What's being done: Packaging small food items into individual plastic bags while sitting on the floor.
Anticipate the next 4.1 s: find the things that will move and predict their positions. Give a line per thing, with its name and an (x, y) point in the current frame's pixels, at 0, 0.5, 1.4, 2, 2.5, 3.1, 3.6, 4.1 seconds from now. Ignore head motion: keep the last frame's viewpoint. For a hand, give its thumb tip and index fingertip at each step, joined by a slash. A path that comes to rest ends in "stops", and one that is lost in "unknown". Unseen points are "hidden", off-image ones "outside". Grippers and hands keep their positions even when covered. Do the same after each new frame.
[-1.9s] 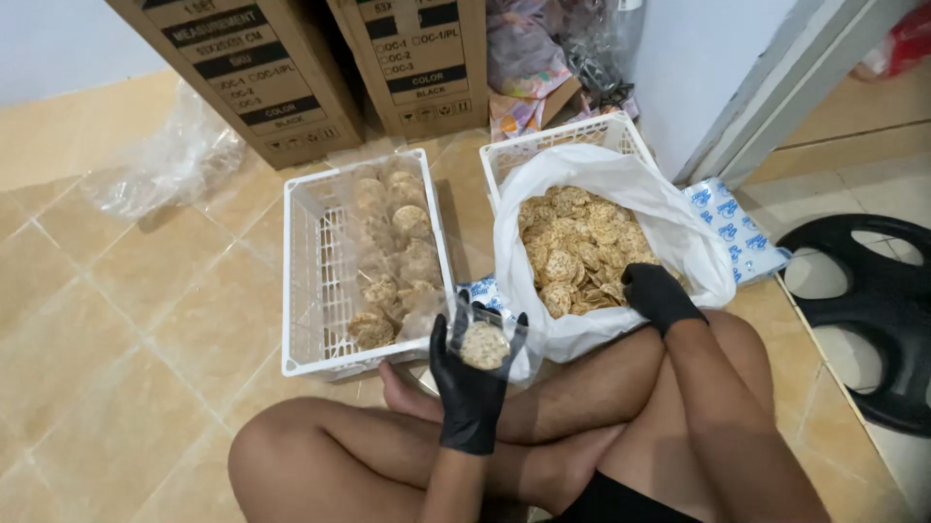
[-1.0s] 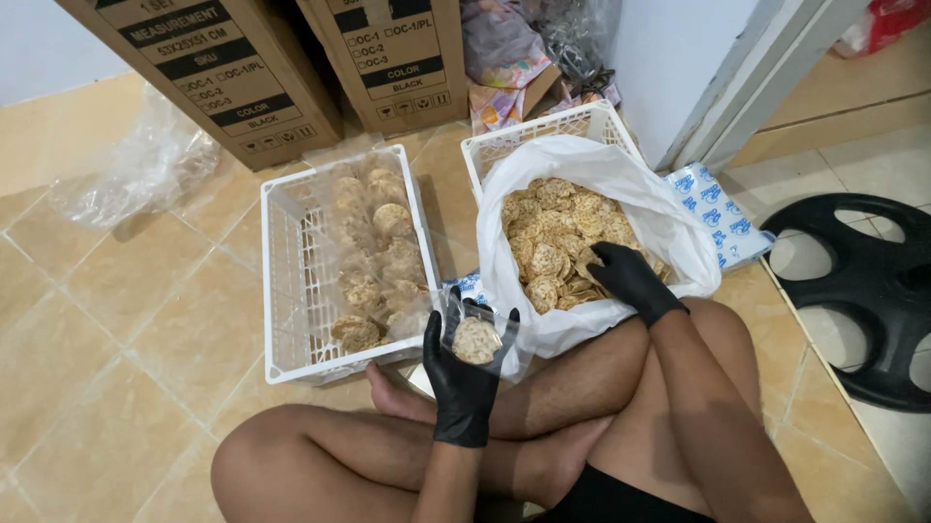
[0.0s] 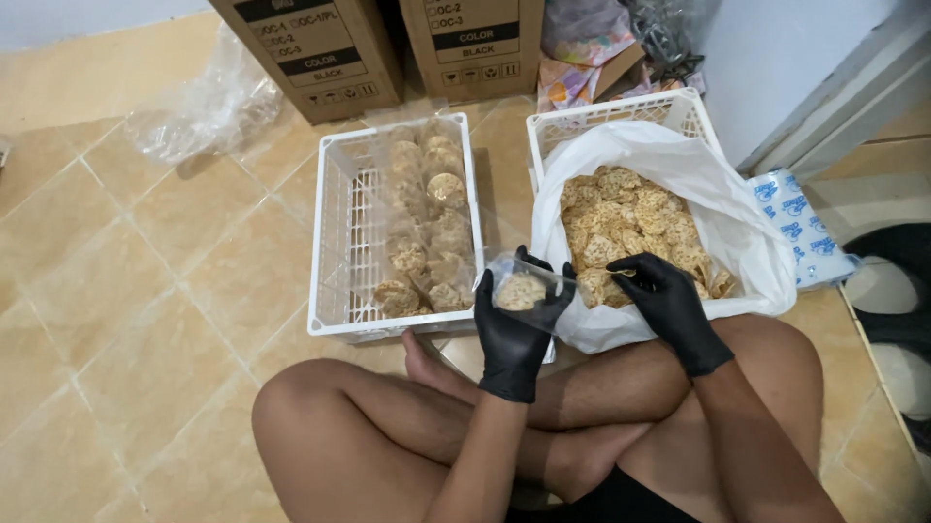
small clear plastic bag of crackers: (529, 292) (534, 303) (551, 303) (546, 304) (536, 311) (518, 300) stops
round tan cracker: (618, 273) (588, 328) (534, 290) (523, 294) (511, 295) hidden hidden hidden
left hand: (487, 269)/(522, 255) (483, 269)/(512, 257) (485, 275)/(530, 251) (486, 275)/(504, 246) (478, 279)/(506, 258) (489, 282)/(485, 268) (487, 278)/(488, 264) (480, 282)/(478, 262)
right hand: (612, 277)/(607, 264) (605, 331)/(619, 317) (586, 316)/(590, 290) (590, 316)/(579, 300) (608, 301)/(608, 299) (589, 267)/(582, 237) (615, 245)/(607, 235) (609, 252)/(612, 242)

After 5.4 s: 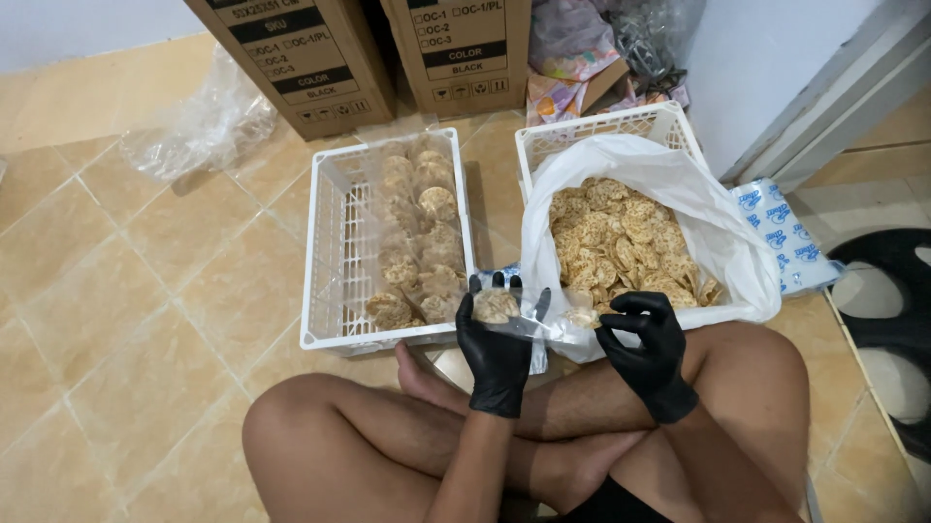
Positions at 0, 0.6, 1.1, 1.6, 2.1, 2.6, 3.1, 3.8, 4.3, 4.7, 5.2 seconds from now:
small clear plastic bag of crackers: (521, 311) (546, 318) (546, 315) (550, 313) (554, 311) (553, 307) (546, 314) (537, 313) (547, 322) (525, 310) (524, 309)
small tan cracker piece: (585, 317) (553, 315) hidden hidden hidden hidden hidden hidden hidden hidden hidden
left hand: (472, 288)/(482, 275) (505, 293)/(521, 279) (500, 285)/(535, 270) (500, 281)/(529, 275) (517, 275)/(550, 283) (516, 270)/(533, 272) (508, 287)/(522, 274) (485, 283)/(501, 269) (481, 298)/(503, 276) (460, 293)/(479, 275) (455, 292)/(478, 270)
right hand: (598, 323)/(601, 316) (573, 329)/(569, 323) (558, 329)/(566, 303) (553, 323)/(556, 301) (573, 321)/(589, 315) (563, 324)/(579, 327) (586, 320)/(590, 302) (594, 317)/(592, 309) (623, 288)/(612, 291) (591, 299)/(587, 287) (595, 279)/(594, 253)

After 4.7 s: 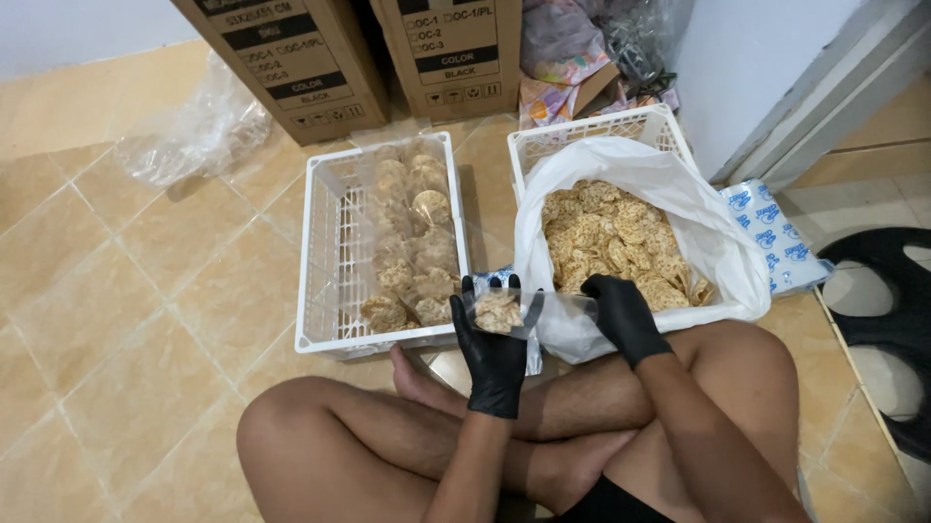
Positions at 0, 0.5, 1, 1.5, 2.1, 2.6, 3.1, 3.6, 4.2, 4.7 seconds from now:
small clear plastic bag of crackers: (519, 312) (518, 311) (520, 311) (518, 304) (519, 312) (547, 320) (530, 315) (529, 316) stops
round tan cracker: hidden (588, 279) (585, 274) (604, 284) (579, 309) (541, 317) (507, 303) (509, 307) (505, 314) (513, 316)
left hand: (454, 296)/(473, 278) (449, 295)/(472, 274) (448, 295)/(489, 275) (447, 290)/(484, 273) (448, 292)/(475, 278) (481, 292)/(515, 279) (483, 278)/(506, 262) (487, 293)/(534, 272) (482, 300)/(514, 269) (477, 299)/(480, 263)
right hand: (586, 302)/(582, 289) (589, 281)/(588, 255) (591, 275)/(593, 260) (612, 275)/(630, 261) (611, 322)/(619, 312) (576, 355)/(568, 338) (556, 380)/(548, 344) (540, 352)/(533, 338) (546, 364)/(526, 337) (584, 356)/(569, 357)

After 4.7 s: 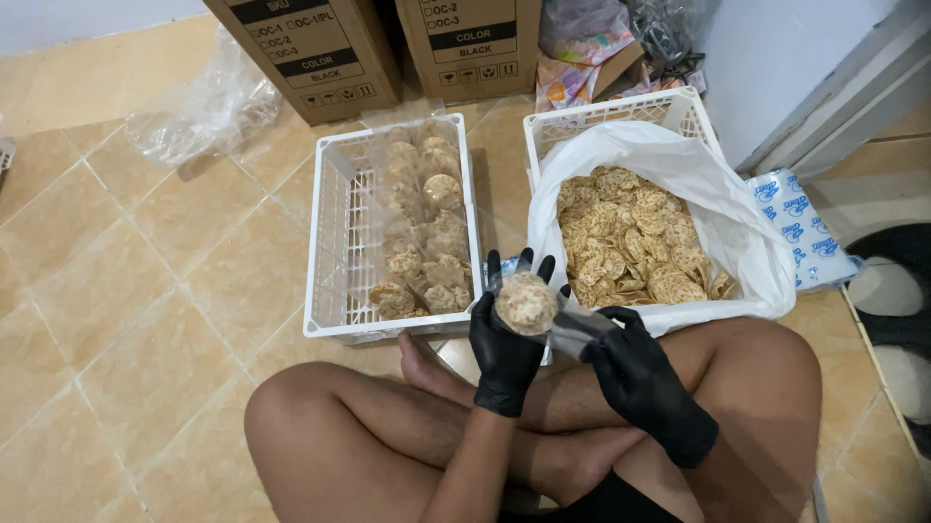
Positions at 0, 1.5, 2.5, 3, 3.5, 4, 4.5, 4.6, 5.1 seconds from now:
small clear plastic bag of crackers: (544, 314) (562, 315) (567, 319) (566, 320) (549, 311) (535, 306) (537, 300) (534, 298) (516, 302)
left hand: (489, 288)/(492, 251) (546, 267)/(563, 263) (528, 290)/(537, 264) (530, 297)/(543, 251) (530, 270)/(548, 257) (499, 280)/(520, 255) (491, 273)/(507, 255) (480, 277)/(493, 252) (444, 292)/(478, 258)
right hand: (598, 350)/(582, 350) (574, 369)/(554, 339) (606, 361)/(583, 332) (638, 214)/(497, 214) outside/(511, 253) (599, 354)/(603, 302) (612, 301)/(612, 292) (610, 295)/(608, 287) (585, 298)/(584, 291)

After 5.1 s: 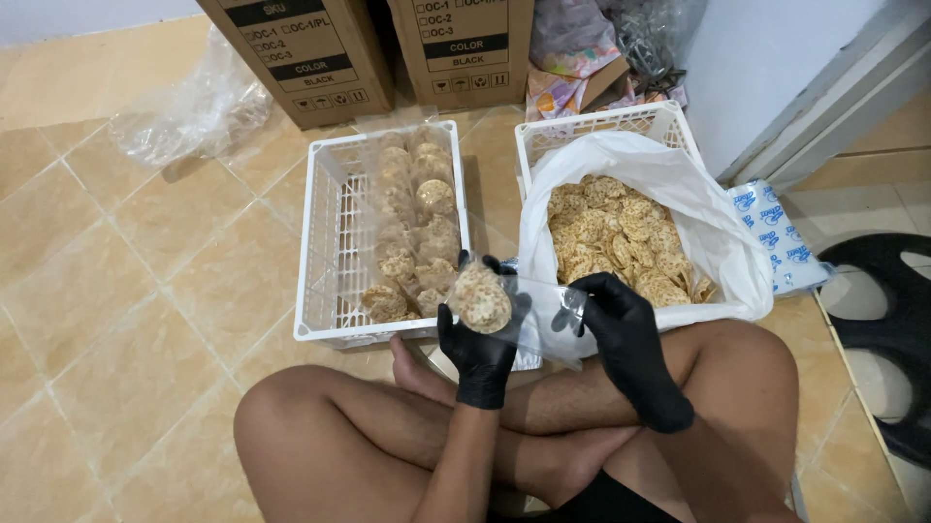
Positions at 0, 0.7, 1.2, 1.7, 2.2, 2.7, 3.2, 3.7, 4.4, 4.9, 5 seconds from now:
small clear plastic bag of crackers: (506, 304) (496, 302) (496, 302) (495, 301) (497, 301) (494, 300) (494, 302) (498, 299) (493, 279) (503, 285) (504, 290)
tan cracker pieces: hidden hidden hidden hidden hidden (573, 266) (567, 271) (601, 255) (582, 290) (557, 289) (558, 296)
left hand: (435, 294)/(469, 261) (438, 275)/(460, 261) (432, 275)/(461, 259) (431, 274)/(461, 258) (433, 272)/(463, 258) (427, 271)/(459, 257) (429, 271)/(460, 258) (429, 271)/(462, 254) (417, 254)/(446, 239) (439, 262)/(466, 247) (441, 264)/(469, 248)
right hand: (573, 299)/(572, 292) (611, 263)/(610, 256) (580, 287)/(569, 273) (596, 266)/(595, 252) (577, 267)/(577, 254) (561, 274)/(572, 260) (554, 275)/(562, 269) (585, 251)/(585, 246) (581, 282)/(574, 266) (560, 299)/(556, 274) (560, 297)/(556, 277)

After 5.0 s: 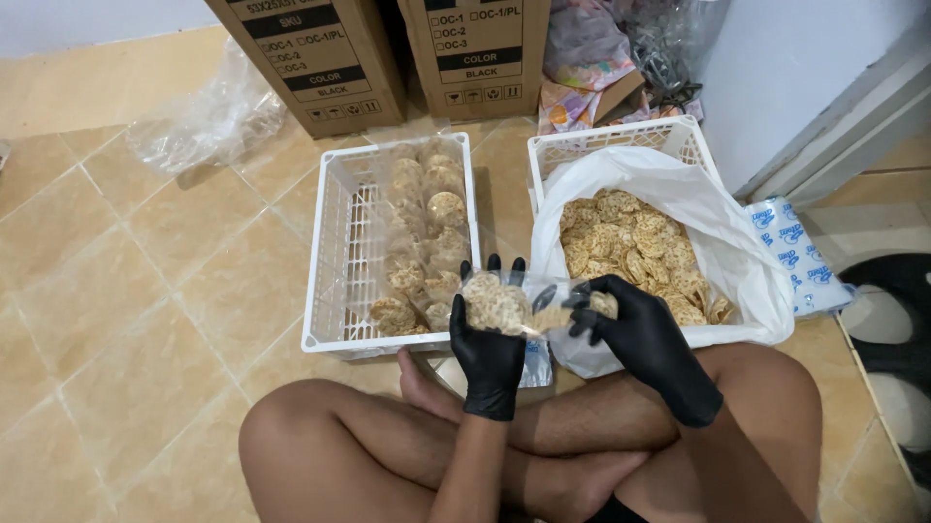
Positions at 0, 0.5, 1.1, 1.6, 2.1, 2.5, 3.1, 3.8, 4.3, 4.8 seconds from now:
small clear plastic bag of crackers: (515, 304) (525, 307) (533, 298) (532, 294) (517, 303) (518, 301) (516, 301) (525, 303) (532, 303) (538, 311)
tan cracker pieces: (570, 311) (566, 316) (552, 297) (542, 292) hidden hidden hidden hidden hidden hidden
round tan cracker: hidden hidden hidden hidden hidden hidden hidden (622, 272) (603, 337) (546, 314)
left hand: (452, 276)/(480, 260) (461, 285)/(493, 261) (470, 287)/(503, 266) (472, 288)/(493, 271) (483, 280)/(495, 268) (471, 283)/(487, 270) (463, 282)/(480, 267) (474, 285)/(493, 269) (477, 276)/(493, 262) (481, 277)/(501, 272)
right hand: (572, 312)/(569, 291) (590, 322)/(579, 295) (580, 310)/(579, 276) (578, 306)/(570, 294) (559, 340)/(556, 335) (624, 283)/(620, 273) (570, 284)/(571, 276) (624, 282)/(624, 252) (617, 317)/(607, 306) (569, 344)/(565, 337)

